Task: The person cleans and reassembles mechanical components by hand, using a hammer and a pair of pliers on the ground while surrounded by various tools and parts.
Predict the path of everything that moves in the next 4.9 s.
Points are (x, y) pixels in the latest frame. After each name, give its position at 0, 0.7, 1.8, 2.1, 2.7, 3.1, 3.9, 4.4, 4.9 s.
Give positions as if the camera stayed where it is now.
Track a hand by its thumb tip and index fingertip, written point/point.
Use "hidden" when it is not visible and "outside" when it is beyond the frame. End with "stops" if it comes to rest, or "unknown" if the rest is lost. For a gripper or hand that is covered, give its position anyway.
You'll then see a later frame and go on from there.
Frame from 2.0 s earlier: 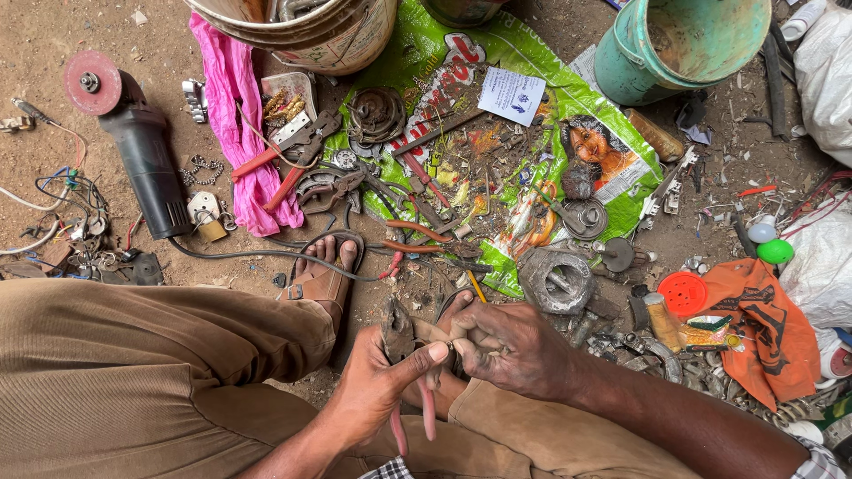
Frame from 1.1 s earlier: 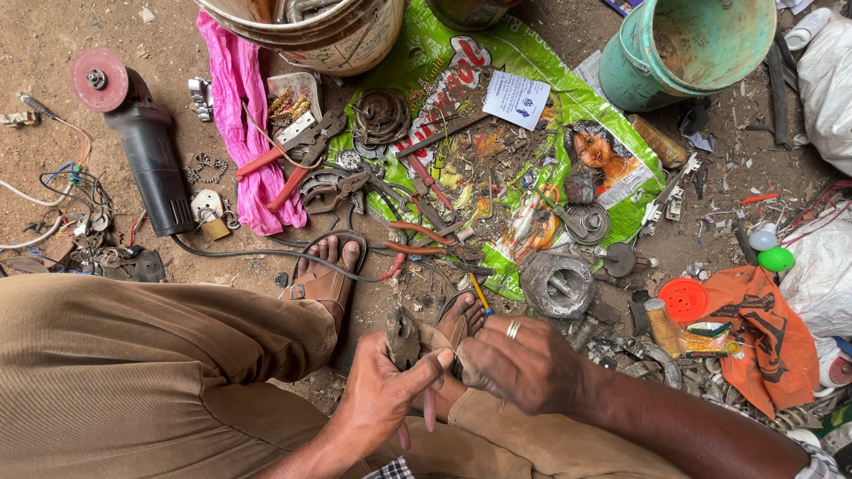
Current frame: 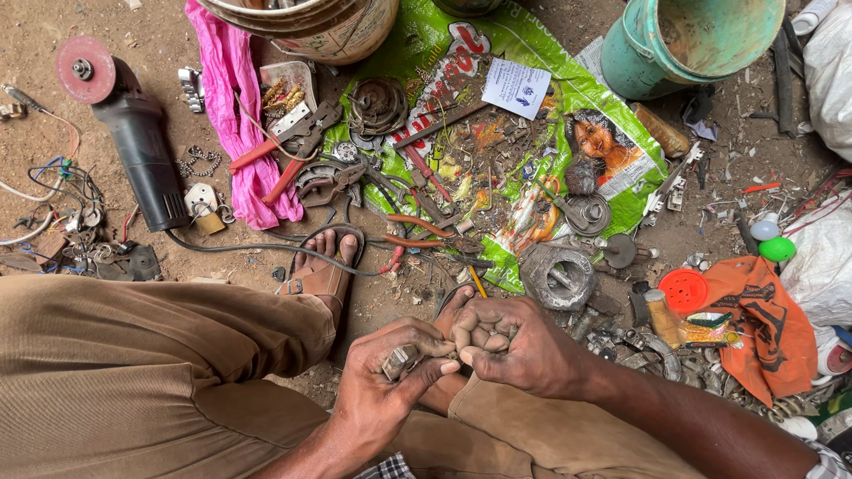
pink-handled pliers: (399, 363) (400, 350) (397, 352) (402, 351) (380, 349) (384, 347) (398, 353) (400, 356) (413, 356)
green-handled screwdriver: hidden hidden hidden hidden (521, 326) hidden hidden hidden (550, 290)
small metal component: (455, 355) (456, 351) (450, 344) (454, 348) (423, 334) (411, 336) (448, 334) (448, 341) (461, 338)
left hand: (453, 368)/(445, 355) (450, 360)/(444, 358) (443, 353)/(435, 359) (446, 354)/(433, 362) (416, 328)/(421, 332) (407, 331)/(421, 325) (441, 343)/(446, 344) (444, 347)/(450, 346) (453, 346)/(458, 346)
right hand: (467, 362)/(471, 352) (463, 358)/(468, 350) (457, 348)/(462, 342) (458, 350)/(468, 341) (517, 277)/(473, 260) (490, 314)/(456, 275) (464, 342)/(463, 327) (465, 354)/(465, 338) (492, 359)/(476, 338)

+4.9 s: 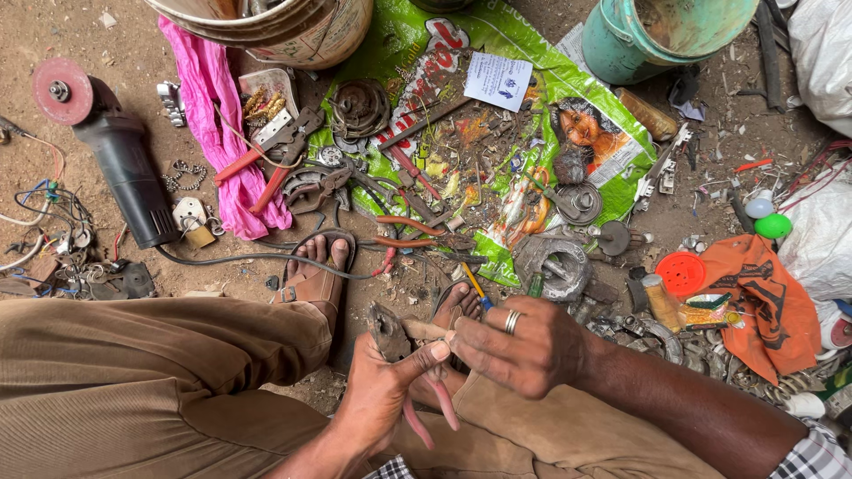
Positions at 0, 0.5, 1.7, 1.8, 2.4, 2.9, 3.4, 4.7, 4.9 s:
pink-handled pliers: (402, 359) (424, 328) (388, 315) (384, 318) (362, 345) (368, 348) (386, 337) (392, 307) (401, 308)
green-handled screwdriver: (535, 286) hidden hidden hidden hidden hidden hidden (522, 218) (522, 218)
small metal component: (449, 338) hidden hidden hidden (420, 327) (426, 325) (432, 322) hidden hidden
left hand: (440, 347)/(447, 346) (459, 302)/(465, 308) (420, 310)/(419, 300) (419, 312)/(418, 299) (418, 338)/(414, 319) (422, 338)/(423, 321) (433, 336)/(432, 317) (405, 277)/(414, 283) (411, 283)/(424, 285)
right hand: (481, 358)/(464, 338) (509, 257)/(517, 245) (498, 121)/(506, 113) (452, 66)/(463, 54) (430, 332)/(422, 314) (440, 337)/(433, 313) (447, 332)/(445, 316) (447, 295)/(436, 290) (431, 344)/(421, 338)

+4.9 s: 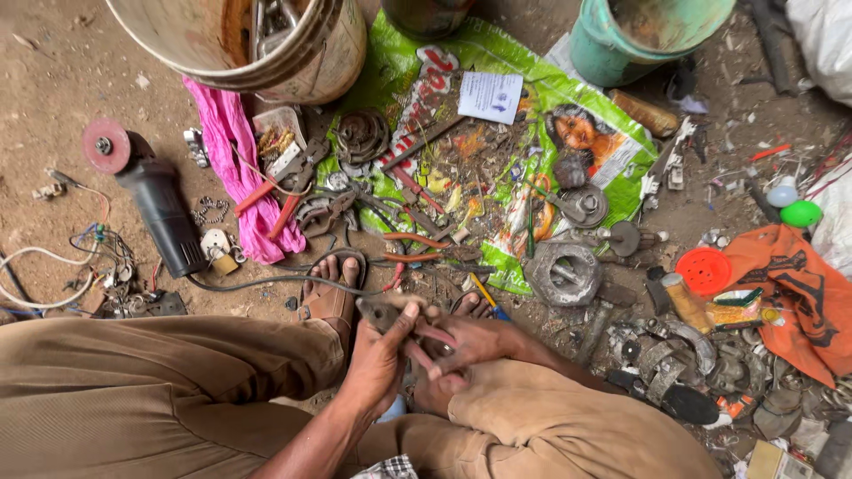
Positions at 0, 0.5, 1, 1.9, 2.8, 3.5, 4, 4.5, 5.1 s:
pink-handled pliers: (406, 333) (514, 281) (496, 324) (502, 330) (497, 343) (500, 337) (486, 342) (487, 325) (494, 321)
small metal component: hidden (410, 298) (423, 310) (426, 312) (420, 316) (416, 315) (405, 313) (410, 312) (418, 310)
left hand: (411, 308)/(425, 310) (402, 314)/(392, 295) (412, 332)/(404, 313) (419, 332)/(417, 321) (410, 335)/(420, 341) (402, 336)/(393, 316) (392, 325)/(406, 336) (394, 317)/(411, 333) (413, 326)/(422, 309)
right hand: (438, 367)/(430, 362) (537, 325)/(518, 295) (524, 368)/(501, 331) (531, 364)/(513, 343) (513, 387)/(531, 379) (528, 364)/(499, 349) (521, 375)/(495, 353) (531, 358)/(498, 335) (545, 356)/(521, 338)

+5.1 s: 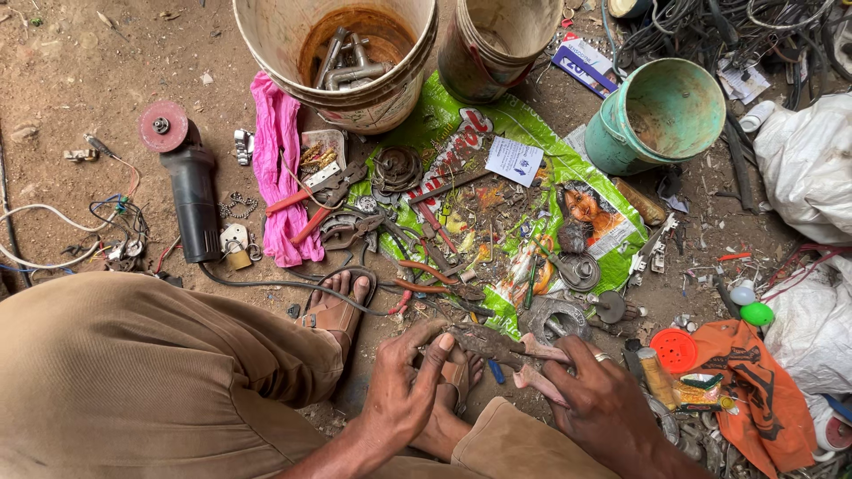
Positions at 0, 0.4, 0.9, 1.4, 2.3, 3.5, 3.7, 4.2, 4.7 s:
pink-handled pliers: (511, 353) (547, 349) (527, 348) (509, 295) (520, 248) hidden hidden (529, 266) (529, 266)
small metal component: (446, 329) (429, 319) (463, 308) hidden hidden hidden hidden hidden hidden
left hand: (448, 340)/(454, 327) (423, 337)/(431, 328) (460, 316)/(463, 315) (463, 230)/(468, 246) (515, 197)/(535, 192) (542, 64)/(551, 59) outside outside (350, 28)/(327, 26)
right hand: (556, 393)/(537, 372) (554, 390)/(553, 375) (545, 384)/(525, 354) (519, 322)/(509, 293) (610, 162)/(610, 161) (701, 155)/(713, 147) (669, 174)/(683, 163) (661, 225)/(673, 216) (536, 249)/(535, 240)

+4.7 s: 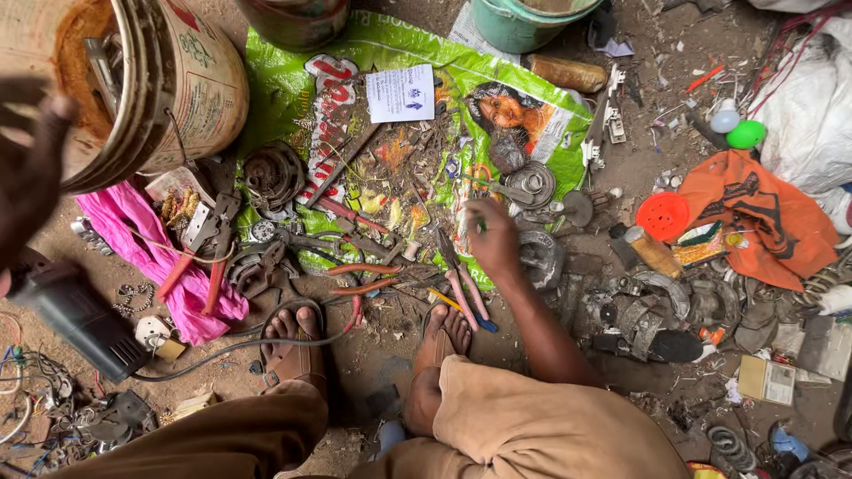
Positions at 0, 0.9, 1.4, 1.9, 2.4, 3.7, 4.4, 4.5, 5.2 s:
pink-handled pliers: (458, 277) (458, 277) (458, 277) (458, 277) (472, 289) (476, 319) (484, 314) stops
small metal component: hidden hidden hidden hidden hidden (495, 292) (511, 278) stops
left hand: (67, 108)/(43, 113) (144, 152)/(123, 163) (143, 157)/(122, 163) (148, 155)/(120, 153) (454, 298)/(464, 271) (471, 340)/(482, 311) (473, 347)/(476, 341) (471, 346)/(472, 338) (471, 335)/(468, 313)
right hand: (467, 215)/(462, 206) (377, 253)/(373, 249) (441, 163)/(431, 153) (453, 194)/(445, 181) (485, 287)/(490, 277) (500, 295)/(491, 286) (522, 287)/(534, 273) stops

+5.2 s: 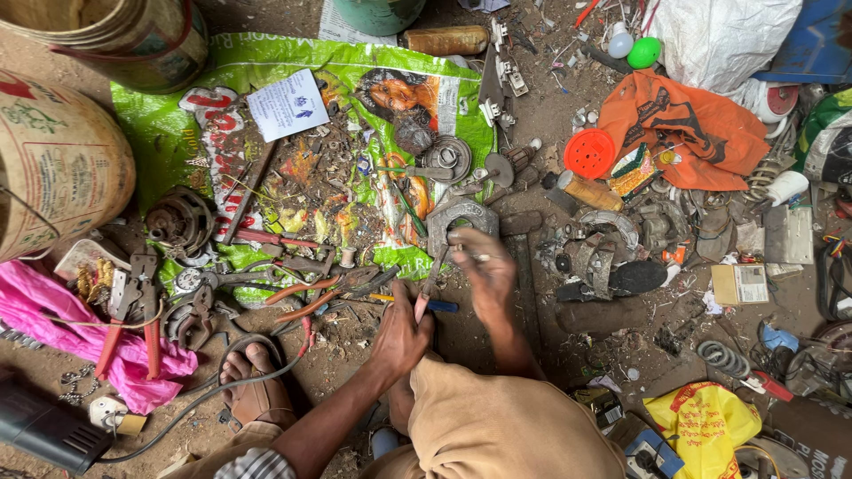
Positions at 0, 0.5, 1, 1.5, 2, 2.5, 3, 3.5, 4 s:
pink-handled pliers: (429, 283) (418, 259) (420, 257) (420, 243) stops
hammer: (522, 253) (518, 244) (473, 243) (538, 244) (561, 233) (547, 214) (517, 207) (501, 197) (501, 191)
left hand: (422, 314)/(415, 294) (418, 282)/(408, 264) (418, 273)/(409, 259) (413, 261)/(406, 246) (417, 267)/(411, 249) stops
right hand: (456, 255)/(462, 241) (516, 279)/(528, 273) (486, 287)/(492, 287) (502, 281)/(507, 269) (520, 270)/(532, 265) (533, 271)/(542, 260) (526, 270)/(530, 262) (517, 263)/(524, 260) (523, 251)/(534, 252)

